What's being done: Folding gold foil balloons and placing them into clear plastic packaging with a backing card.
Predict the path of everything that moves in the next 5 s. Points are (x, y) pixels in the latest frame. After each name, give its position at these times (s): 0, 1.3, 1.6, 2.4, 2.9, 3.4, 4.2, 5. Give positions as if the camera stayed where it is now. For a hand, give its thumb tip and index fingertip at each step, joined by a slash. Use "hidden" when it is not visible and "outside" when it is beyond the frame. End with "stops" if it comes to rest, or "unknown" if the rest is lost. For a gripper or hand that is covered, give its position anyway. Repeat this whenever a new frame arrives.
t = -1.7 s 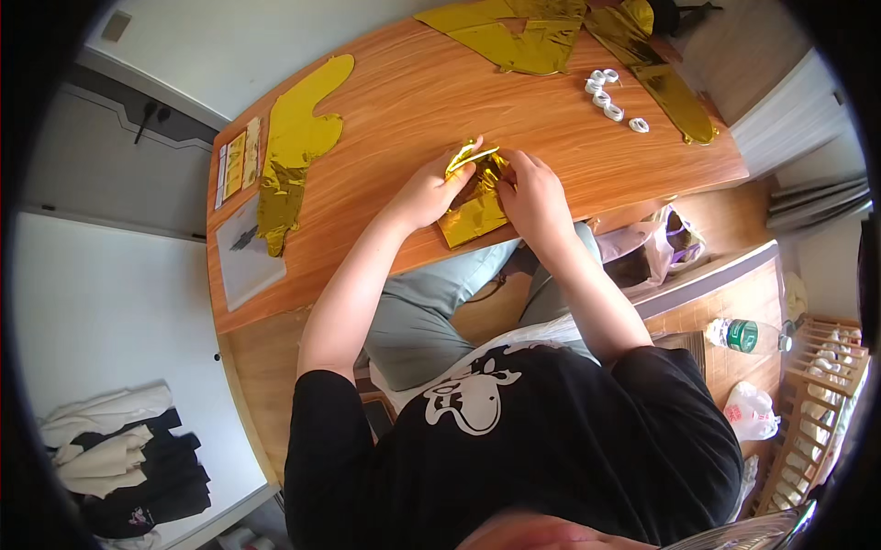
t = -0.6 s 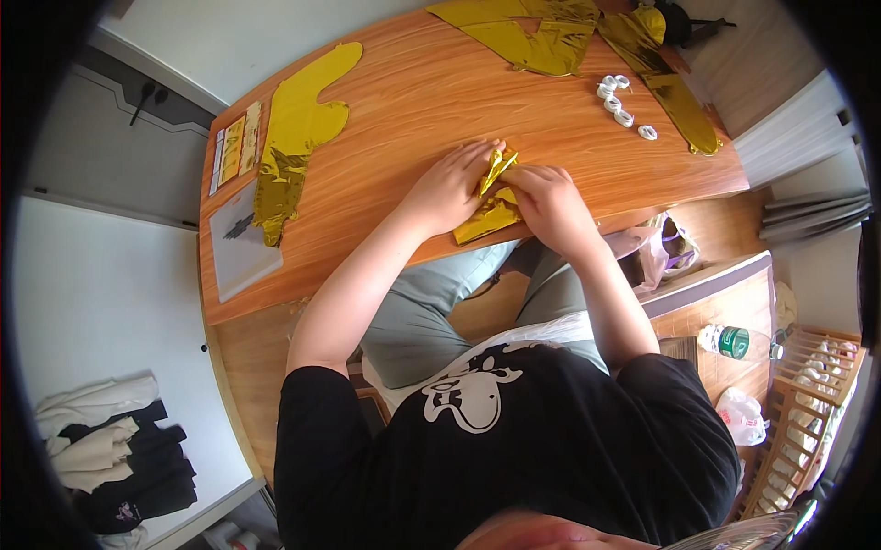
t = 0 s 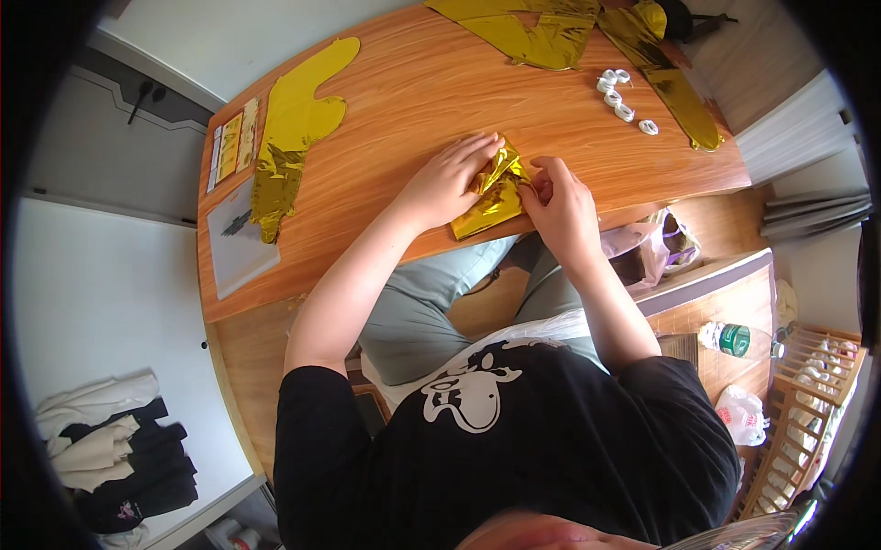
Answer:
left hand: (477, 185)/(502, 141) (472, 186)/(503, 142) (474, 186)/(503, 143) (490, 190)/(502, 144) (492, 190)/(501, 144) (489, 190)/(501, 148) (499, 192)/(498, 143) (474, 194)/(474, 162)
right hand: (529, 190)/(537, 166) (532, 187)/(549, 176) (525, 185)/(542, 173) (537, 203)/(545, 190) (546, 213)/(547, 204) (534, 233)/(532, 202) (523, 189)/(514, 169) (512, 183)/(505, 169)

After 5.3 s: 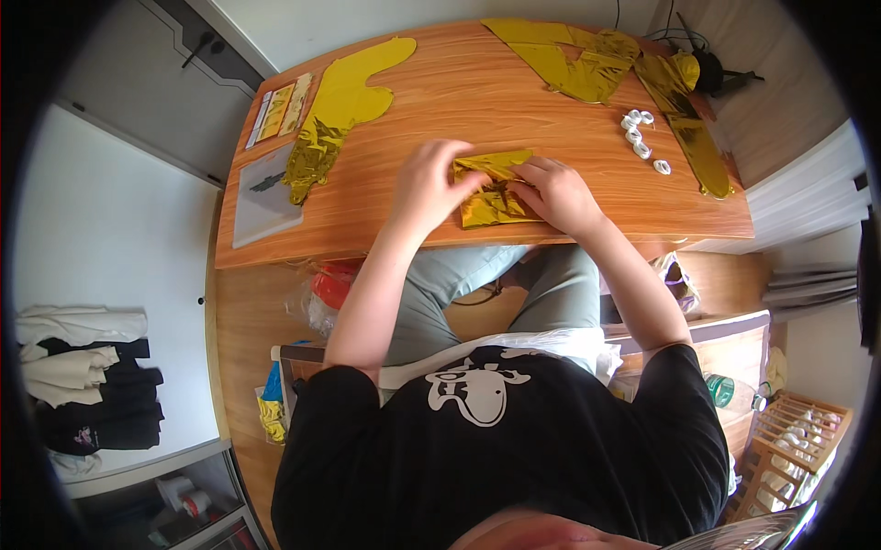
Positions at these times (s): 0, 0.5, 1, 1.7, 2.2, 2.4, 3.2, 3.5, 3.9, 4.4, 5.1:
left hand: (481, 176)/(472, 153) (470, 170)/(450, 149) (483, 169)/(477, 142) (462, 195)/(446, 166) (458, 201)/(453, 172) (456, 204)/(451, 175) (450, 212)/(451, 191) (450, 214)/(458, 200) (465, 251)/(461, 224) (467, 263)/(466, 235) (456, 249)/(453, 223)
right hand: (517, 186)/(517, 174) (518, 174)/(525, 173) (518, 171)/(526, 170) (511, 196)/(507, 177) (510, 196)/(507, 178) (512, 196)/(507, 179) (507, 200)/(505, 181) (497, 197)/(499, 184) (492, 216)/(475, 198) (474, 238)/(466, 205) (477, 243)/(466, 205)

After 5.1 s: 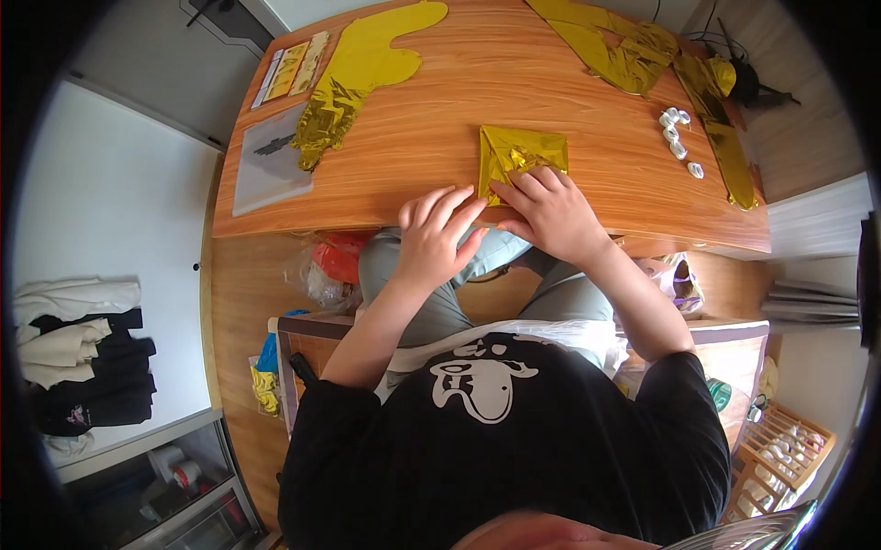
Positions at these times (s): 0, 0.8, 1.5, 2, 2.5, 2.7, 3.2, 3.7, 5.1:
folded gold foil balloon: (523, 164) (522, 164) (540, 192) (610, 198) (729, 251) (726, 258) (715, 256) (550, 147) (547, 161)
backing card: (290, 69) (290, 69) (296, 64) (465, 79) (532, 156) stops
white ribbon roll: (695, 170) (695, 170) (695, 170) (695, 170) (695, 170) (695, 170) (628, 152) hidden hidden
left hand: (481, 230)/(481, 202) (475, 211)/(471, 180) (325, 69)/(309, 66) (388, 89)/(393, 75) (558, 164)/(551, 128) (673, 175)/(680, 159) (617, 158)/(618, 151) (510, 164)/(504, 124) (515, 194)/(537, 137)
right hand: (504, 226)/(497, 184) (506, 229)/(497, 187) (546, 234)/(528, 217) (614, 241)/(611, 226) (741, 267)/(734, 250) (736, 277)/(730, 261) (733, 270)/(732, 254) (577, 130)/(569, 123) (568, 199)/(559, 123)

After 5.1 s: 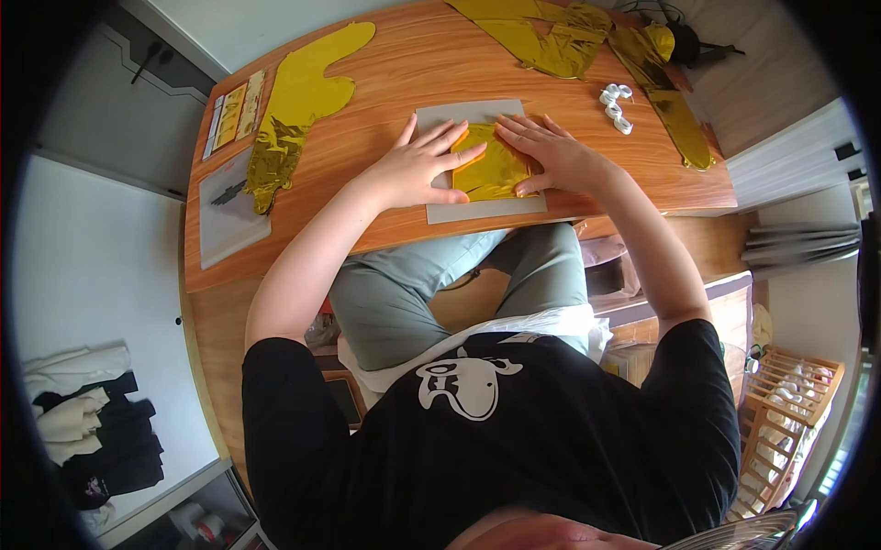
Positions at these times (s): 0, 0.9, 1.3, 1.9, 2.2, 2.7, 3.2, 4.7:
left hand: (465, 202)/(478, 141) (458, 209)/(468, 141) (445, 216)/(464, 163) (444, 184)/(455, 152) (452, 189)/(457, 139) (449, 200)/(457, 142) (439, 130)/(445, 114) (448, 128)/(440, 131)
right hand: (519, 196)/(498, 123) (459, 186)/(476, 118) (458, 198)/(476, 124) unknown

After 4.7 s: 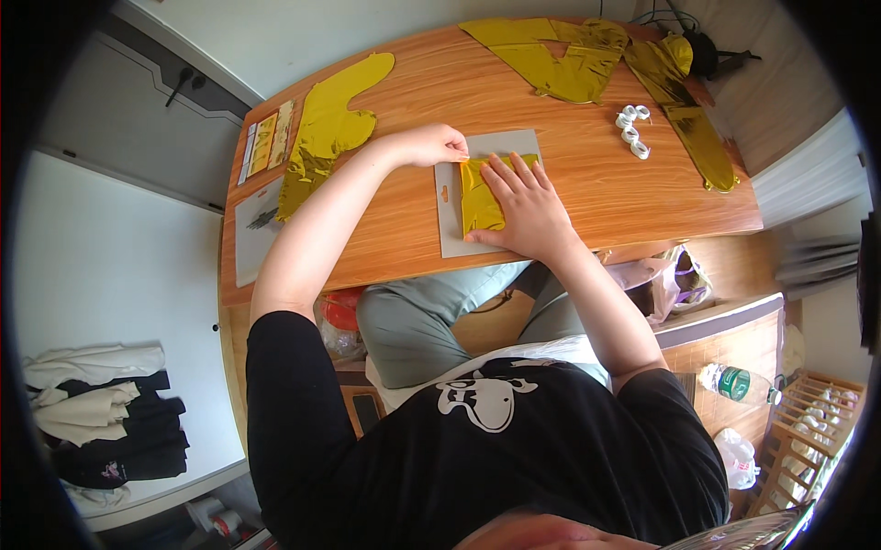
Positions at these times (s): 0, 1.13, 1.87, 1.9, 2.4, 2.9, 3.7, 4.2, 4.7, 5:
left hand: (467, 159)/(461, 162) (465, 160)/(456, 160) (480, 207)/(479, 171) (481, 212)/(482, 172) (484, 232)/(503, 186) (480, 245)/(501, 194) (477, 216)/(470, 154) (480, 222)/(488, 167) unknown

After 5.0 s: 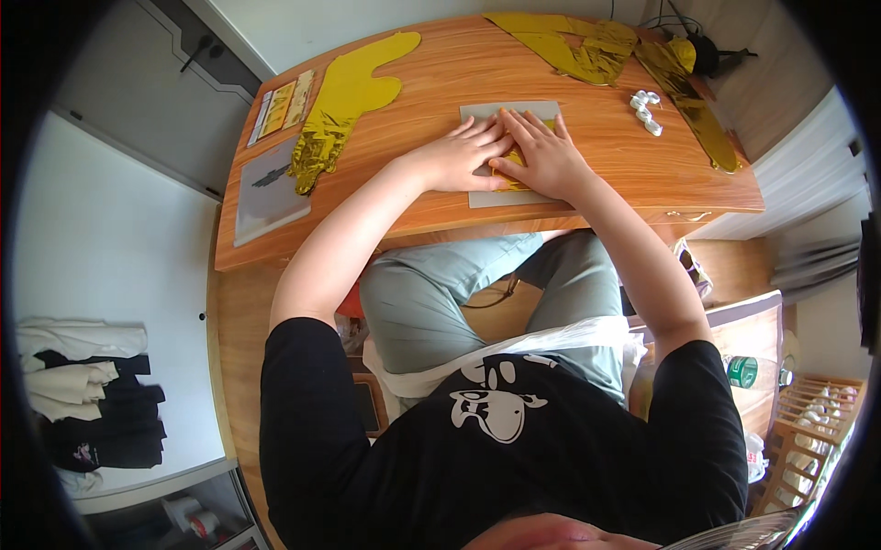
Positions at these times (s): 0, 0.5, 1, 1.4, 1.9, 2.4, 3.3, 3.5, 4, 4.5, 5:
folded gold foil balloon: (520, 154) (516, 155) (512, 151) (513, 152) (514, 153) (515, 153) (522, 135) (519, 134) (516, 162) (519, 167) (506, 162)
backing card: (513, 153) (513, 153) (513, 153) (513, 153) (513, 153) (513, 153) (515, 135) (511, 133) (506, 158) (510, 163) (497, 158)
clear plastic bag: (273, 191) (273, 191) (263, 193) (265, 192) (246, 155) (375, 154) (410, 173) (411, 179) (407, 176) (411, 176) (411, 170)
left hand: (504, 186)/(511, 128) (486, 194)/(483, 117) (270, 183)/(256, 177) (277, 185)/(266, 186) (213, 157)/(216, 151) (379, 139)/(369, 140) (458, 189)/(454, 146) (464, 180)/(453, 135) (462, 159)/(452, 123) (466, 163)/(455, 128) (463, 157)/(459, 124)

